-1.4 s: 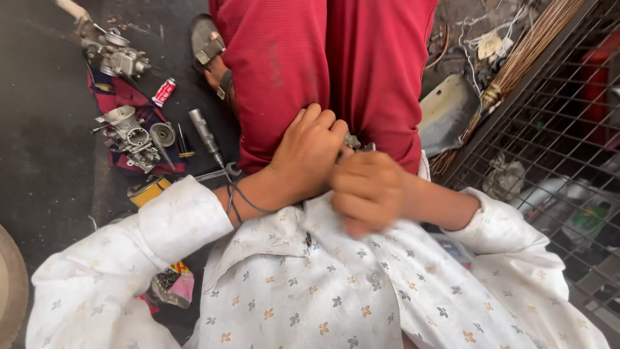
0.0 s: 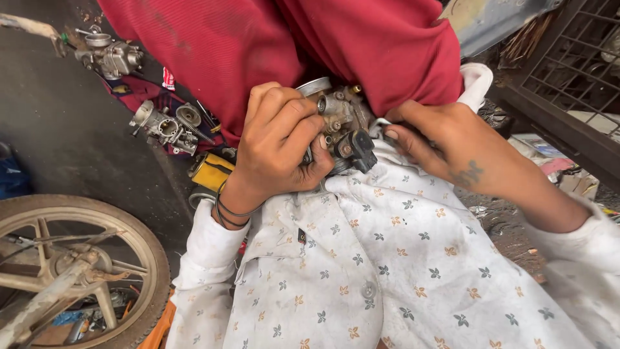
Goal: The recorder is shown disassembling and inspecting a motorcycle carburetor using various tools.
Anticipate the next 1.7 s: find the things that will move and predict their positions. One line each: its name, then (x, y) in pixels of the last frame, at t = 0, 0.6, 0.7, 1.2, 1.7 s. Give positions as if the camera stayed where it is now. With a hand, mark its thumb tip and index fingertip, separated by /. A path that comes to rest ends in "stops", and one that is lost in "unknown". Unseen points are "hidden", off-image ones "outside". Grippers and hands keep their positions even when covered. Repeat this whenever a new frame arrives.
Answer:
small metal hex key: (386, 123) (356, 168) (354, 167) (402, 142) hidden
right hand: (395, 140)/(393, 126) (370, 171)/(358, 154) (368, 169)/(357, 153) (370, 155)/(347, 150) (381, 145)/(356, 138)

